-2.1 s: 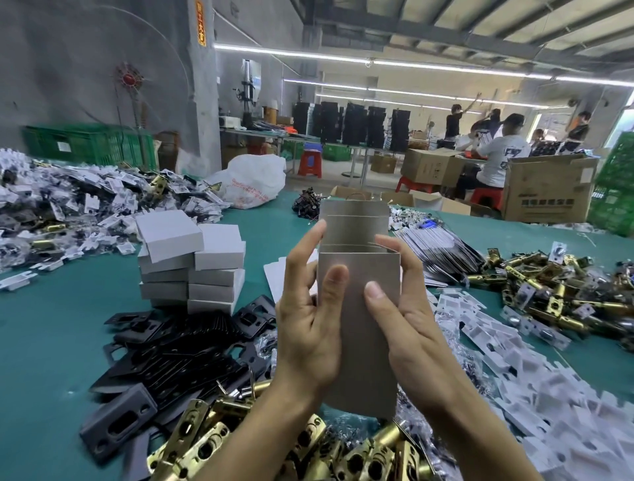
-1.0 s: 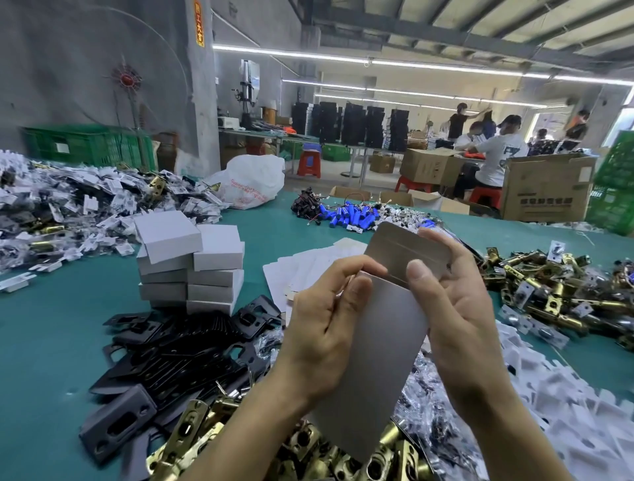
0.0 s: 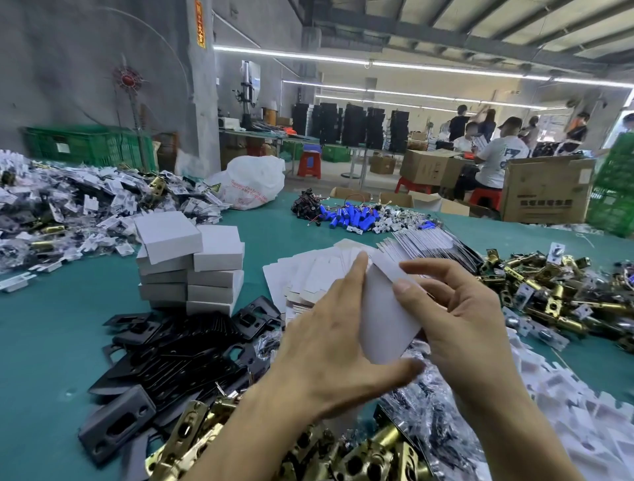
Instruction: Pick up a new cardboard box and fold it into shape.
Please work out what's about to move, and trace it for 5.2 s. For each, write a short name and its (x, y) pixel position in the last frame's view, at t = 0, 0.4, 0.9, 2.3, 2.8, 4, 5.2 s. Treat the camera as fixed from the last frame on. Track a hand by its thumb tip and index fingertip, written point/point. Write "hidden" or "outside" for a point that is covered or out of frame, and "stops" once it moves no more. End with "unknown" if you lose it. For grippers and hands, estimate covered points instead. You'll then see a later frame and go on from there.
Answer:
white cardboard box: (374, 322) (373, 321) (372, 320) (378, 321) (363, 299) (366, 303) (323, 280)
left hand: (431, 367)/(370, 245) (406, 355)/(373, 273) (397, 354)/(368, 270) (402, 358)/(377, 273) (401, 331)/(351, 246) (401, 330)/(366, 249) (347, 270)/(373, 277)
right hand: (396, 280)/(398, 267) (397, 279)/(404, 286) (403, 283)/(399, 280) (403, 287)/(404, 296) (389, 289)/(385, 260) (381, 297)/(376, 276) (335, 341)/(324, 295)

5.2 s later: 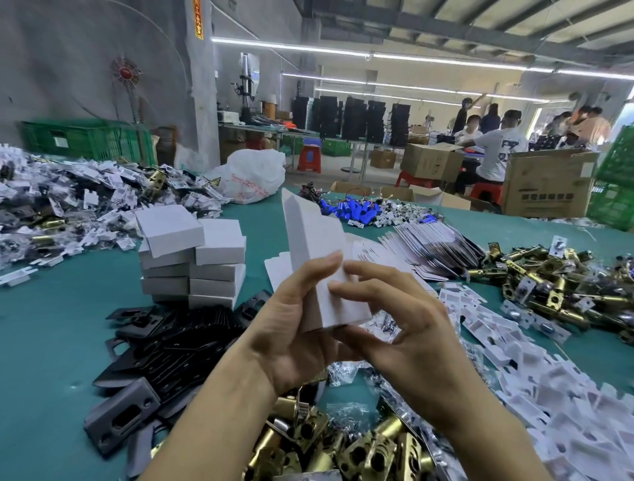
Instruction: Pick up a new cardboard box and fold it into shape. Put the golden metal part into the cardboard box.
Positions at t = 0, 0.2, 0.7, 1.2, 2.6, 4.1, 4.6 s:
white cardboard box: (327, 273) (319, 277) (301, 266) (314, 271) (357, 334) (336, 304) (336, 290)
golden metal latch: hidden (309, 376) (309, 376) (295, 377) (480, 238) hidden hidden
left hand: (352, 262)/(378, 269) (364, 293)/(364, 286) (329, 267)/(322, 254) (334, 264)/(342, 255) (370, 351)/(376, 324) (355, 312)/(379, 300) (364, 309)/(360, 276)
right hand: (339, 334)/(328, 288) (333, 342)/(327, 293) (366, 324)/(343, 304) (308, 368)/(311, 346) (526, 219)/(549, 192) (440, 288)/(424, 288) (522, 364)/(510, 360)

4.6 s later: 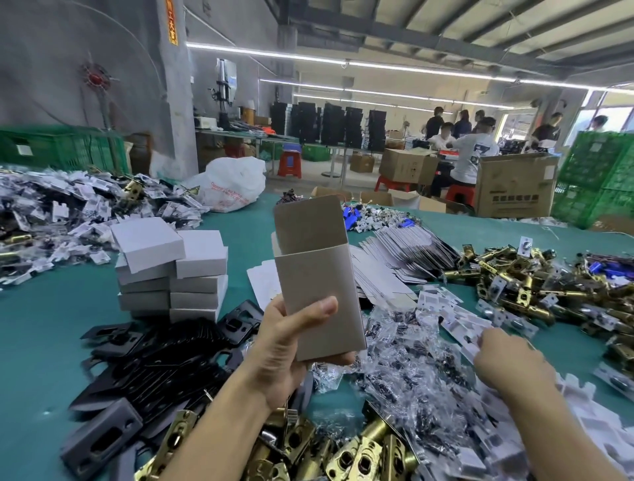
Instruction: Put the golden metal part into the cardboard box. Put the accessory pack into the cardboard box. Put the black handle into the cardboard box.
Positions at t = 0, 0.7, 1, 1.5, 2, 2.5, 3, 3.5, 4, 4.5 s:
white cardboard box: (319, 300) (329, 307) (335, 311) (353, 333) (370, 362) (343, 345) (355, 344) (344, 330) (356, 335) (345, 323)
small white plastic part: hidden hidden hidden (414, 281) (409, 316) (388, 300) (366, 284) hidden hidden hidden
left hand: (346, 319)/(342, 285) (356, 329)/(350, 296) (354, 331)/(354, 301) (372, 357)/(372, 329) (382, 381)/(385, 355) (362, 374)/(373, 331) (374, 377)/(384, 329) (368, 360)/(371, 313) (371, 361)/(374, 328) (365, 350)/(357, 316)
right hand: (496, 360)/(486, 357) (492, 365)/(478, 362) (491, 331)/(471, 313) (429, 269)/(417, 258) (399, 288)/(384, 282) (352, 262)/(338, 247) (352, 280)/(351, 232) (342, 277)/(331, 223) (372, 283)/(353, 276) (350, 329)/(343, 301)

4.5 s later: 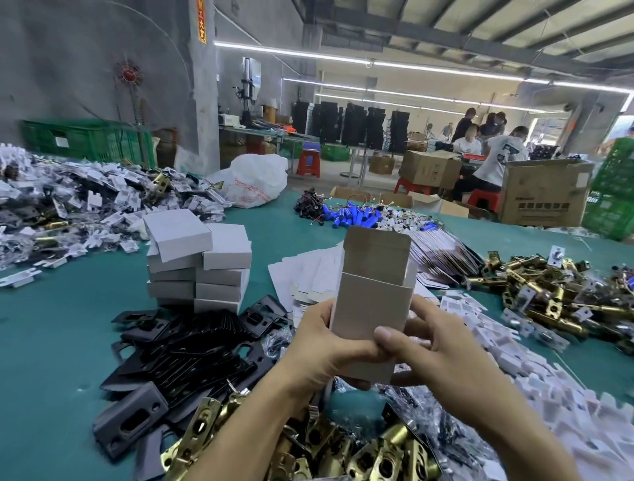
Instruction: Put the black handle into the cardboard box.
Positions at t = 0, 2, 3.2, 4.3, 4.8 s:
white cardboard box: (371, 322) (288, 250) (367, 310) (362, 319) (333, 295)
left hand: (390, 351)/(382, 317) (331, 275)/(303, 243) (383, 349)/(378, 315) (381, 352)/(375, 318) (360, 312)/(342, 287)
right hand: (376, 329)/(370, 300) (269, 301)/(262, 282) (401, 270)/(394, 255) (409, 276)/(392, 267) (383, 350)/(385, 313)

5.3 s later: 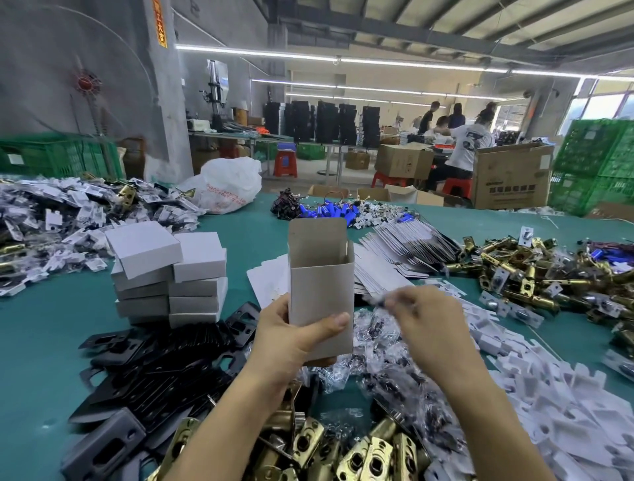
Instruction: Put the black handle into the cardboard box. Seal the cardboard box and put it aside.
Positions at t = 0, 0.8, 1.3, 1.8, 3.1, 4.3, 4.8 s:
white cardboard box: (322, 307) (355, 339) (347, 332) (345, 328) (354, 351) (346, 377) (348, 377)
small clear accessory bag: (381, 305) (352, 293) hidden hidden hidden hidden hidden
left hand: (353, 328)/(330, 300) (377, 369)/(370, 333) (367, 357)/(364, 322) (368, 352)/(364, 320) (345, 300)/(340, 275) (364, 322)/(341, 328) (369, 333)/(323, 299)
right hand: (385, 296)/(376, 297) (356, 291)/(350, 296) (355, 299)/(338, 271) (346, 311)/(327, 270) (378, 319)/(369, 307) (358, 335)/(370, 330) (364, 318)/(361, 311)

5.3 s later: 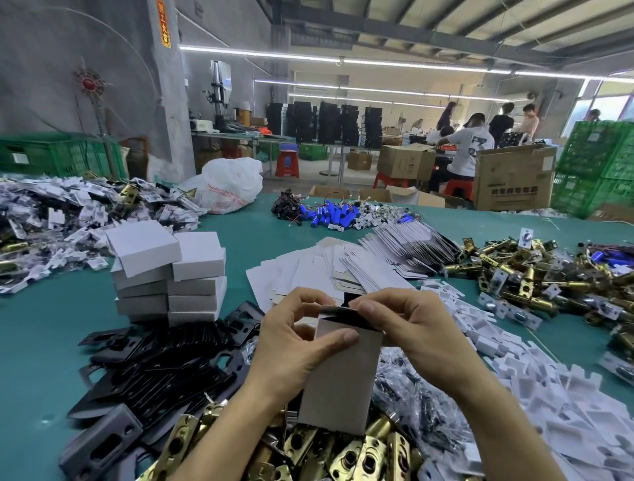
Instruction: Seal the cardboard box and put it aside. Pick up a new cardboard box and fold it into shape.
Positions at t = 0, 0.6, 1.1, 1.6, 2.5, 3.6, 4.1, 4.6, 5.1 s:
white cardboard box: (342, 375) (341, 376) (340, 379) (351, 318) (200, 237) stops
flat white cardboard box blank: (309, 274) (309, 274) (309, 274) (309, 274) (309, 274) (309, 275) (322, 271) (398, 262) (338, 299)
left hand: (359, 335)/(332, 306) (335, 302)/(342, 311) (357, 326)/(343, 323) (368, 322)/(346, 296) (204, 228)/(210, 246) (306, 289)/(279, 280) (289, 260)/(290, 275) (391, 350)/(373, 339) (359, 296)/(319, 240)
right hand: (362, 309)/(347, 310) (353, 321)/(351, 320) (359, 344)/(349, 331) (388, 291)/(385, 280) (345, 310)/(340, 300) (332, 344)/(328, 333) (350, 315)/(352, 301) (370, 288)/(374, 264) (326, 333)/(312, 297)

